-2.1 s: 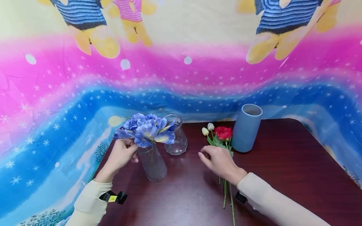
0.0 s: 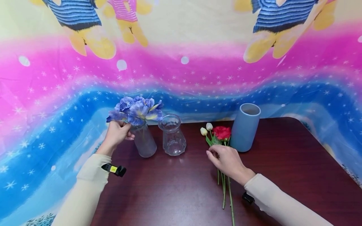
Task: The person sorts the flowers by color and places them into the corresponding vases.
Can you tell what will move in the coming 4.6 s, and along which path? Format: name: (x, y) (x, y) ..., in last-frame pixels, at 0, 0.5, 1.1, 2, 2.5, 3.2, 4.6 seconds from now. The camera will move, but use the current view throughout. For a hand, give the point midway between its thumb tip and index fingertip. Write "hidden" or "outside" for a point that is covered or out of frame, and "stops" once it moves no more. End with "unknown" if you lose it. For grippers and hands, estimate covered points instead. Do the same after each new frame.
tall glass vase with blue flowers: (144, 139) (143, 137) (143, 134) (139, 132) stops
red rose: (224, 144) (224, 144) (224, 144) (224, 144) (224, 144) (224, 144) (220, 156)
left hand: (132, 127) (133, 125) (133, 122) (131, 122) (140, 126) (159, 129) (162, 129)
right hand: (210, 154) (210, 154) (211, 153) (215, 153) (219, 154) (231, 158) (231, 173)

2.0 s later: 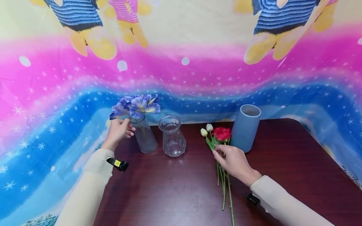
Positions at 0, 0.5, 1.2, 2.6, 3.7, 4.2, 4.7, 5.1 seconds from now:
wide clear glass vase: (173, 137) (173, 137) (173, 137) (172, 136) (172, 137) (172, 135) (174, 148) (175, 155)
red rose: (224, 144) (224, 144) (224, 144) (222, 157) (227, 158) (226, 158) (224, 158) (222, 158)
left hand: (132, 122) (140, 126) (159, 130) (162, 130) (162, 132) (160, 131) (161, 143) (159, 151)
right hand: (216, 154) (219, 155) (231, 159) (232, 174) stops

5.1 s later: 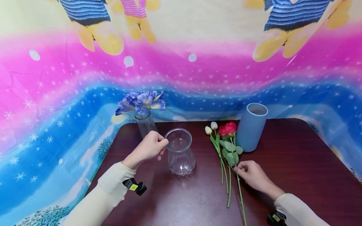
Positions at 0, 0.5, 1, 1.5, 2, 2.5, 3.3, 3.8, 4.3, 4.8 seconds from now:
red rose: (233, 156) (233, 156) (235, 154) (237, 152) (239, 147) (240, 140) (240, 129) (237, 117) (229, 105) (217, 90)
right hand: (238, 172) (239, 173) (240, 171) (242, 168) (242, 163) (243, 157) (241, 145) (236, 135) (226, 124) (214, 111)

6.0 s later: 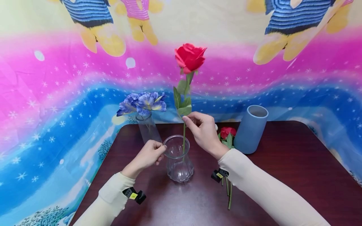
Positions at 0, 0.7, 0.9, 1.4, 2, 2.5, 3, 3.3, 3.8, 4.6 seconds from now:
red rose: (186, 108) (176, 126) stops
red rose: (228, 146) (228, 146) (228, 146) (228, 146) (228, 146) (228, 146) (228, 146) (228, 146) (228, 146) (232, 156)
right hand: (185, 120) (180, 141) (179, 142) (179, 142) (186, 137) (202, 135) (214, 134) (221, 134) (228, 140) (235, 162)

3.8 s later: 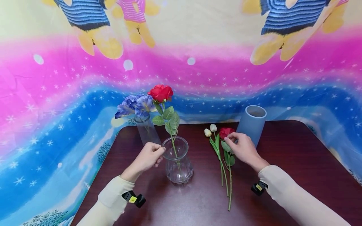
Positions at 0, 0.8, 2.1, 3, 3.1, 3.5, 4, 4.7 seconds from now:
red rose: (229, 158) (228, 157) (230, 157) (229, 153) (229, 152) (228, 149) (231, 143) (242, 133)
right hand: (227, 140) (234, 162) (237, 163) (232, 159) (232, 158) (232, 157) (232, 153) (238, 142)

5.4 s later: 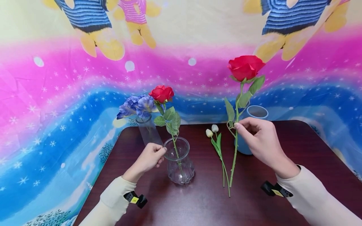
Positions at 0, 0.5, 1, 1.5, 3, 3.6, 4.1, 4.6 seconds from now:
red rose: (237, 119) (232, 109) (223, 102) (215, 95) (183, 126) (180, 132) (180, 134) (183, 135)
right hand: (238, 127) (232, 118) (222, 111) (212, 107) (183, 131) (182, 139) (181, 143) (183, 143)

